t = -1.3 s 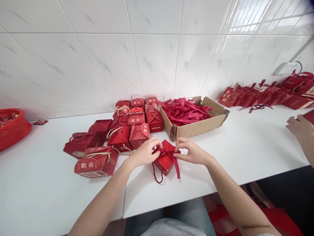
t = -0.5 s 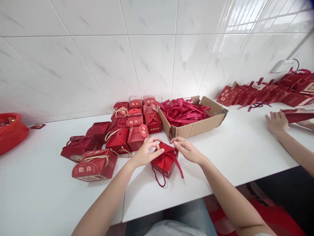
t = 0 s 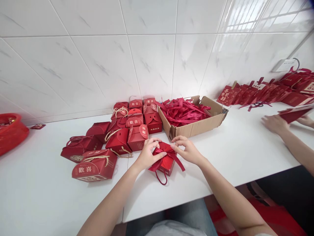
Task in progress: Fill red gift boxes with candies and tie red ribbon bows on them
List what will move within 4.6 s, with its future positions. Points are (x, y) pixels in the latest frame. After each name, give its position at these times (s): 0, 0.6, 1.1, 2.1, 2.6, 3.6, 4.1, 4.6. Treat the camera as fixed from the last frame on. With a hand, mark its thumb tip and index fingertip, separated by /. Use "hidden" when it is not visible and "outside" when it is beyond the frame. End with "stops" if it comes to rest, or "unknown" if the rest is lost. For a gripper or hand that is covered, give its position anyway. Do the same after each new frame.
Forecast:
red gift box with ribbon bow and red cord handle: (164, 161) (164, 160) (164, 162) (162, 163) (163, 162) (163, 159) (162, 159) (227, 146)
left hand: (165, 153)/(157, 153) (161, 148)/(159, 153) (161, 151)/(157, 154) (165, 155)/(154, 157) (164, 156)/(152, 158) (132, 161)/(129, 157) (133, 181)/(130, 181) (135, 183)/(131, 180)
right hand: (172, 147)/(176, 153) (167, 152)/(178, 154) (165, 155)/(179, 155) (171, 151)/(179, 156) (171, 153)/(179, 156) (187, 156)/(182, 144) (158, 179)/(177, 152) (214, 159)/(237, 156)

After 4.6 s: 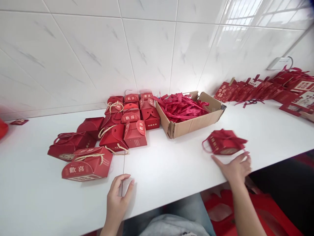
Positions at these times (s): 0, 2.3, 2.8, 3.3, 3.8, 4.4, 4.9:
red gift box with ribbon bow and red cord handle: (225, 142) (279, 117) hidden hidden hidden hidden hidden
red gift box with gold lettering and tan rope handles: (88, 165) (100, 171) (158, 169) (157, 163) (160, 162) (163, 165) (158, 166)
left hand: (132, 181)/(129, 178) (116, 183)/(74, 173) (160, 188)/(141, 161) (167, 180)/(141, 159) (160, 177)/(154, 172) (163, 181)/(159, 186) (168, 176)/(158, 151)
right hand: (212, 155)/(233, 151) (221, 154)/(236, 154) (197, 163)/(199, 149) (180, 158)/(180, 155) (176, 166)/(170, 164) (166, 160)/(161, 151) (165, 180)/(160, 157)

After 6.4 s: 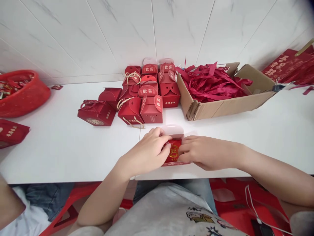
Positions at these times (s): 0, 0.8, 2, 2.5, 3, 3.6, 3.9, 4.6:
red gift box with gold lettering and tan rope handles: (173, 147) (173, 164) (175, 168) (183, 169) (184, 169) (174, 158) (172, 153) (174, 152)
red snack packet with gold emblem: (173, 151) (173, 162) (178, 178) hidden hidden (171, 157) stops
left hand: (169, 145)/(173, 145) (168, 179)/(168, 148) (171, 181)/(168, 149) (174, 182)/(171, 151) (174, 180)/(171, 150) (167, 172)/(165, 145) (166, 169)/(163, 143) (170, 173)/(179, 167)
right hand: (191, 156)/(183, 166) (181, 162)/(173, 156) (186, 175)/(180, 176) unknown

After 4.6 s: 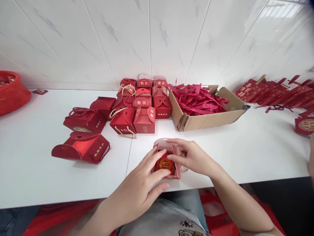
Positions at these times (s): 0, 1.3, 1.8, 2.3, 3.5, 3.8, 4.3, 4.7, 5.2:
red gift box with gold lettering and tan rope handles: (167, 161) (169, 141) (166, 146) (164, 149) (161, 154) (161, 154) (161, 154) (162, 155) (159, 157)
red satin ribbon: hidden hidden (214, 102) (236, 146) (192, 166) (190, 166) (190, 171) (186, 174) (172, 159)
left hand: (164, 184)/(172, 177) (164, 140)/(166, 132) (170, 147)/(161, 138) (169, 148)/(159, 140) (159, 157)/(154, 144) (155, 156)/(159, 145) (156, 154)/(162, 145) (159, 151)/(162, 152) (155, 143)/(158, 135)
right hand: (170, 155)/(165, 143) (205, 108)/(200, 110) (225, 92)/(225, 96) (204, 149)/(210, 154) (176, 151)/(189, 162) (175, 153)/(186, 166) (169, 152)/(179, 164) (169, 153)/(178, 163) (169, 144)/(168, 148)

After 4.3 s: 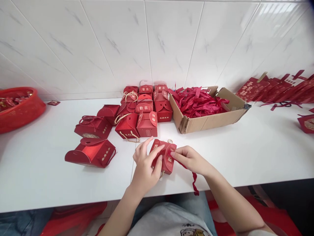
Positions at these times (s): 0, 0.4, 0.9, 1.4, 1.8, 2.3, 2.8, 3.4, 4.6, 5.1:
red gift box with gold lettering and tan rope handles: (163, 157) (165, 157) (161, 159) (161, 160) (158, 161) (158, 161) (159, 160) (164, 158) stops
red satin ribbon: (191, 172) (188, 175) (173, 161) (171, 168) (170, 169) (167, 167) (167, 166) (161, 152) (143, 145) (159, 153)
left hand: (159, 157)/(164, 147) (161, 153)/(165, 155) (157, 146)/(159, 138) (151, 158)/(150, 153) (144, 154)/(144, 149) (142, 153)/(142, 149) (145, 153)/(144, 149) (140, 128)/(139, 133) (79, 108)/(82, 116) (94, 117)/(95, 123)
right hand: (171, 154)/(180, 165) (170, 155)/(180, 165) (169, 146)/(169, 150) (165, 147)/(168, 159) (160, 152)/(162, 163) (158, 153)/(159, 163) (157, 151)/(159, 160) (175, 181)/(174, 181) (189, 153)/(182, 156) (213, 129)/(207, 131)

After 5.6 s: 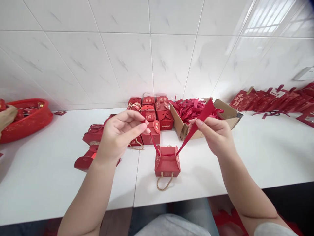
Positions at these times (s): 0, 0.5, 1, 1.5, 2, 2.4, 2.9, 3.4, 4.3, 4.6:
red satin ribbon: (177, 153) (178, 150) (179, 150) (171, 129) (174, 140) (172, 140) (173, 131) (170, 157) stops
left hand: (146, 125)/(143, 122) (171, 119)/(163, 108) (175, 121)/(169, 113) (181, 119)/(178, 114) (167, 117)/(170, 143) (164, 138)/(170, 143) (159, 130)/(163, 129) (111, 156)/(111, 156) (163, 153)/(153, 162) (161, 152)/(154, 157)
right hand: (197, 122)/(191, 122) (190, 117)/(182, 121) (184, 120)/(179, 125) (174, 130)/(172, 132) (182, 134)/(174, 140) (187, 136)/(179, 140) (184, 135)/(176, 132) (210, 162)/(208, 165) (177, 159)/(185, 160) (183, 153)/(189, 163)

